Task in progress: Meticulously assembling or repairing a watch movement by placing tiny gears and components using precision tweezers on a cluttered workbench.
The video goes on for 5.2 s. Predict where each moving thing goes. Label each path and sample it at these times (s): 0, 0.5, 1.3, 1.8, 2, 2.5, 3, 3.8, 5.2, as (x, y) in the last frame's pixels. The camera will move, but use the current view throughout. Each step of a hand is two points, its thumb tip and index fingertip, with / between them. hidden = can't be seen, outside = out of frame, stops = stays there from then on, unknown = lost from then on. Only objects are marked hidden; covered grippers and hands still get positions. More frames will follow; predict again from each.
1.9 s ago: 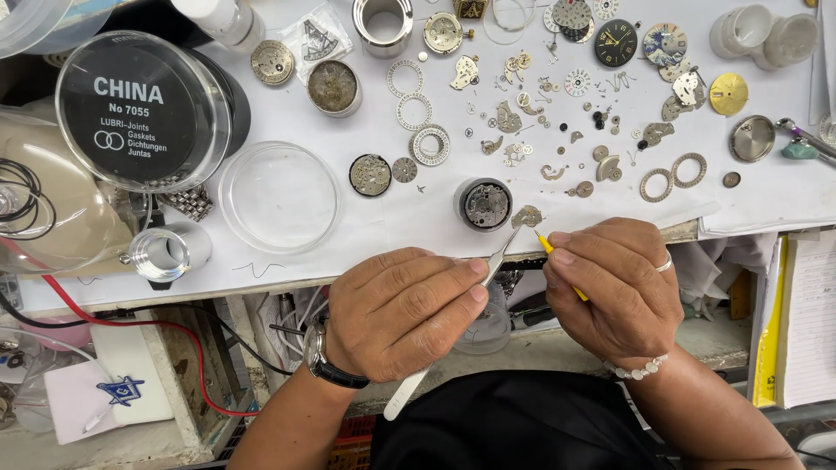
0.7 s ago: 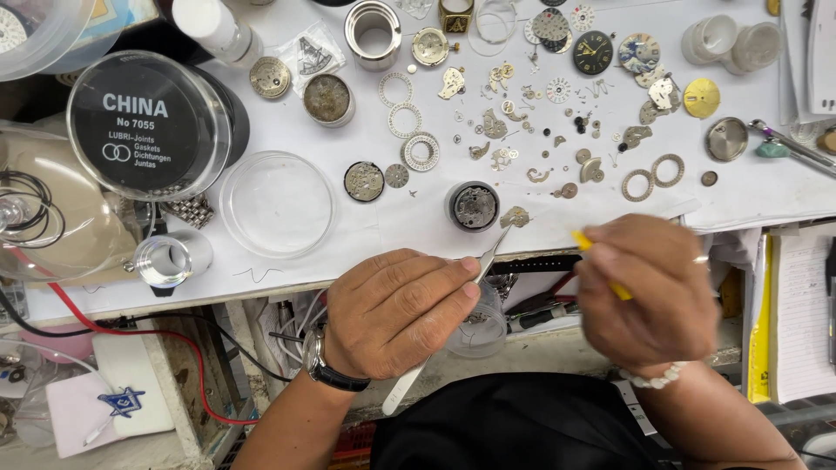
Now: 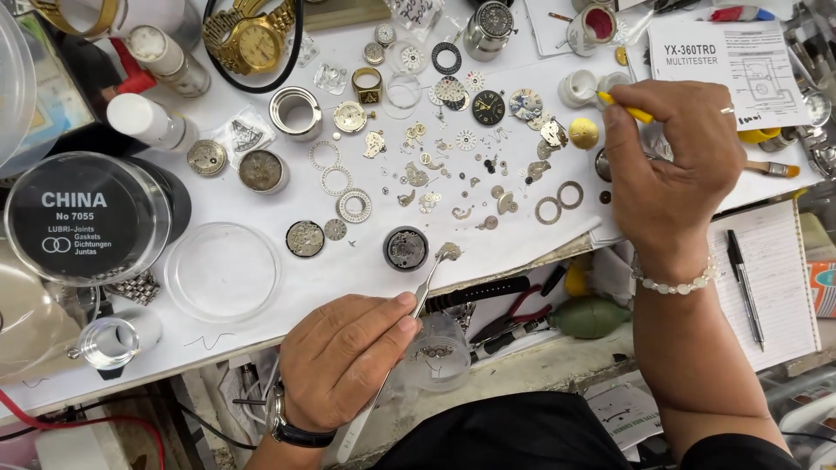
yellow oiler pen: (627, 107) (618, 99) (559, 277) (491, 281) (490, 281) (487, 281) (490, 280) (623, 96) (495, 291)
right hand: (616, 99)/(616, 97) (607, 93)/(606, 88) (552, 264)/(560, 262) (482, 275)/(486, 275) (480, 274)/(484, 275) (477, 272)/(481, 275) (480, 272)/(483, 274) (615, 89)/(614, 83) (487, 289)/(492, 288)

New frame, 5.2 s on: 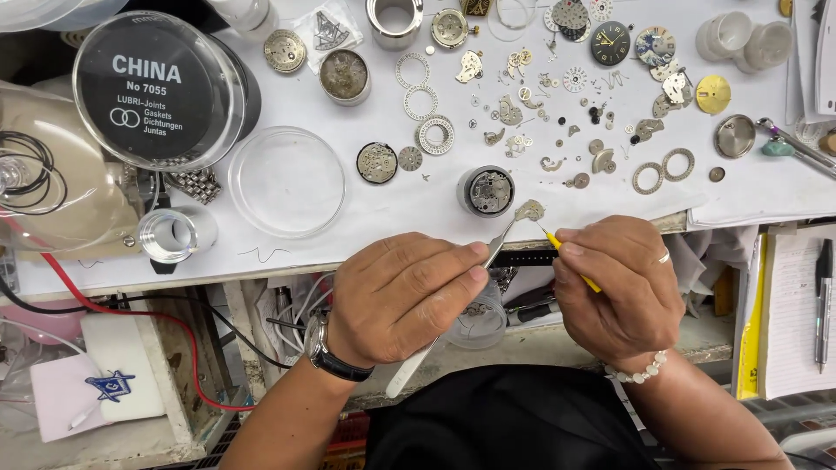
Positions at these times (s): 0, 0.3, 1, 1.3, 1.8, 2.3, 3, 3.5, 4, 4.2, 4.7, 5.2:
steel tweezers: (453, 307) (454, 306) (455, 307) (459, 306) (629, 407) (615, 347) (636, 304) (662, 288) (663, 288) (635, 308) (637, 306) (639, 297)
yellow oiler pen: (572, 260) (569, 259) (566, 259) (634, 262) (768, 185) stops
small silver watch bridge plate: (529, 210) (529, 211) (531, 211) (538, 213) (552, 226) (552, 226) (547, 205) (564, 206) (570, 213) (570, 213) (570, 213) (561, 183)
left hand: (480, 271)/(481, 274) (479, 271)/(481, 273) (481, 274)/(481, 274) (482, 275)/(482, 278) (595, 394)/(590, 366) (507, 231)/(496, 164) (501, 234)/(489, 169) (496, 222)/(485, 168) (492, 216)/(484, 170) (500, 215)/(483, 170) (503, 219)/(487, 159) (520, 227)/(484, 146)
right hand: (564, 256)/(569, 256) (560, 252)/(564, 251) (558, 251)/(563, 252) (630, 250)/(645, 252) (754, 280)/(787, 243) (588, 308)/(591, 309) (598, 271)/(626, 265) (615, 251)/(627, 246) (623, 261)/(637, 250) (599, 287)/(609, 278) (604, 292)/(610, 281) (605, 263)/(621, 271)

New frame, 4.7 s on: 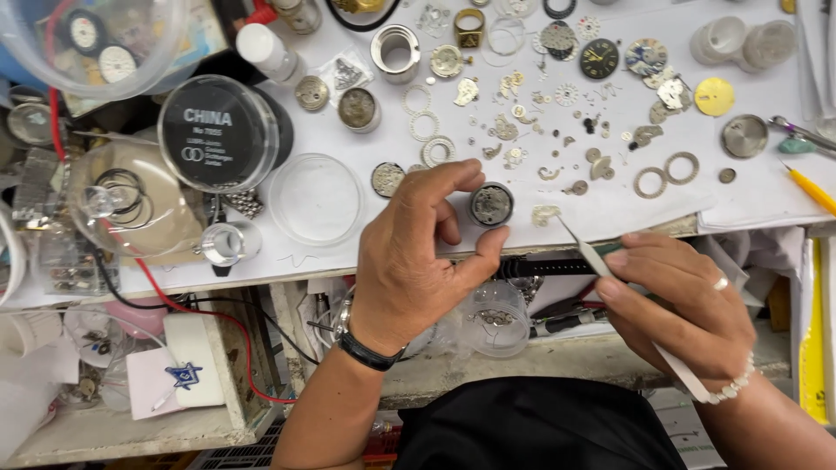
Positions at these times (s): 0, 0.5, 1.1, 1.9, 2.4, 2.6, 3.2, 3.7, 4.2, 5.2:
steel tweezers: (632, 308) (633, 300) (638, 308) (586, 310) (580, 304) (586, 311) (608, 287) stops
small silver watch bridge plate: (545, 215) (536, 191) (548, 203) (495, 207) (496, 203) stops
left hand: (499, 227)/(470, 174) (515, 234)/(467, 162) (510, 224)/(467, 163) (514, 230)/(465, 176) (512, 231)/(467, 182) (513, 232)/(468, 182) (517, 233)/(470, 187) (518, 231)/(472, 196) (522, 233)/(480, 199) (506, 223)/(476, 195)
right hand: (601, 295)/(604, 284) (601, 267)/(613, 274) (619, 280)/(619, 282) (560, 280)/(560, 281) (557, 280)/(556, 277) (563, 289)/(567, 282) (577, 269)/(583, 256) (573, 270)/(581, 260) (575, 269)/(579, 259) (581, 267)/(586, 258)

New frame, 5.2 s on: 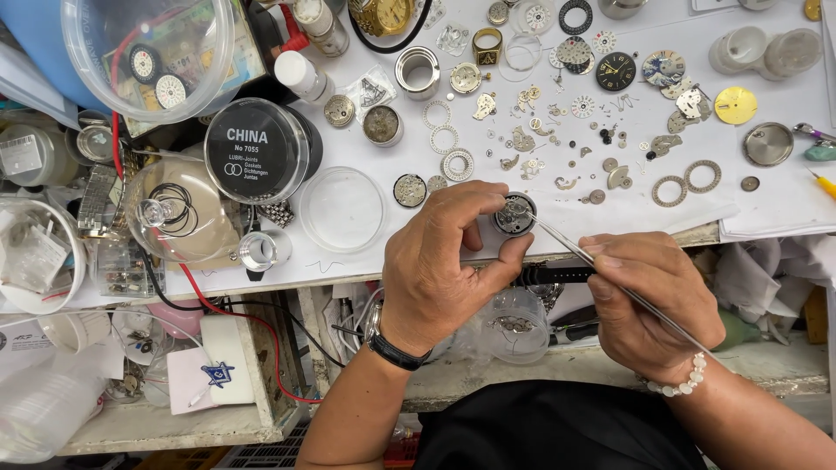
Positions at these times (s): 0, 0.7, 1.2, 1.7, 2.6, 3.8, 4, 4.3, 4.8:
steel tweezers: (627, 290) outside outside outside (680, 235) stops
small screwdriver with yellow band: hidden outside outside (691, 190) (470, 213) stops
left hand: (523, 230)/(493, 203) (521, 291)/(448, 216) (552, 335)/(522, 304) (614, 394)/(605, 308) (490, 206)/(484, 193) (499, 200)/(487, 194) stops
right hand: (598, 273)/(603, 264) outside outside (746, 357)/(741, 307) (615, 230)/(610, 210) (610, 217)/(607, 206) stops

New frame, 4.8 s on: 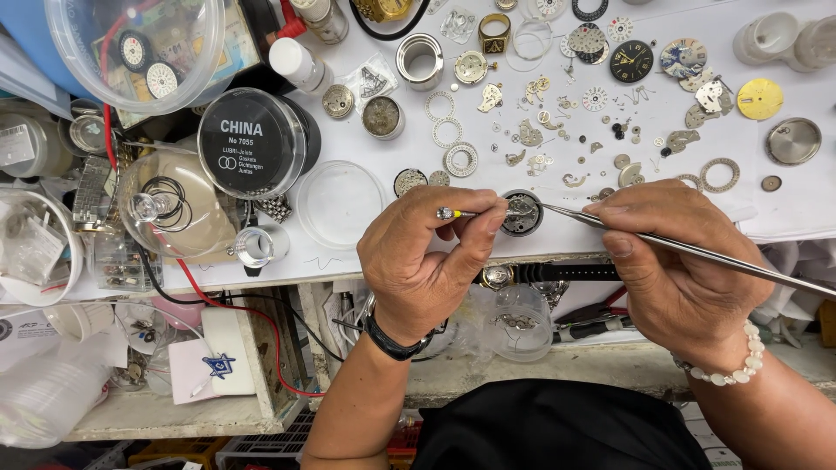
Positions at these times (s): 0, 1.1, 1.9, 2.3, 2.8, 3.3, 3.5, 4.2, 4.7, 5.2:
small screwdriver with yellow band: (473, 213) (464, 212) (463, 212) (462, 213) stops
left hand: (497, 212)/(485, 201) (486, 205)/(474, 198) (486, 205)/(474, 198) (485, 205)/(472, 198) (480, 201)/(470, 198) stops

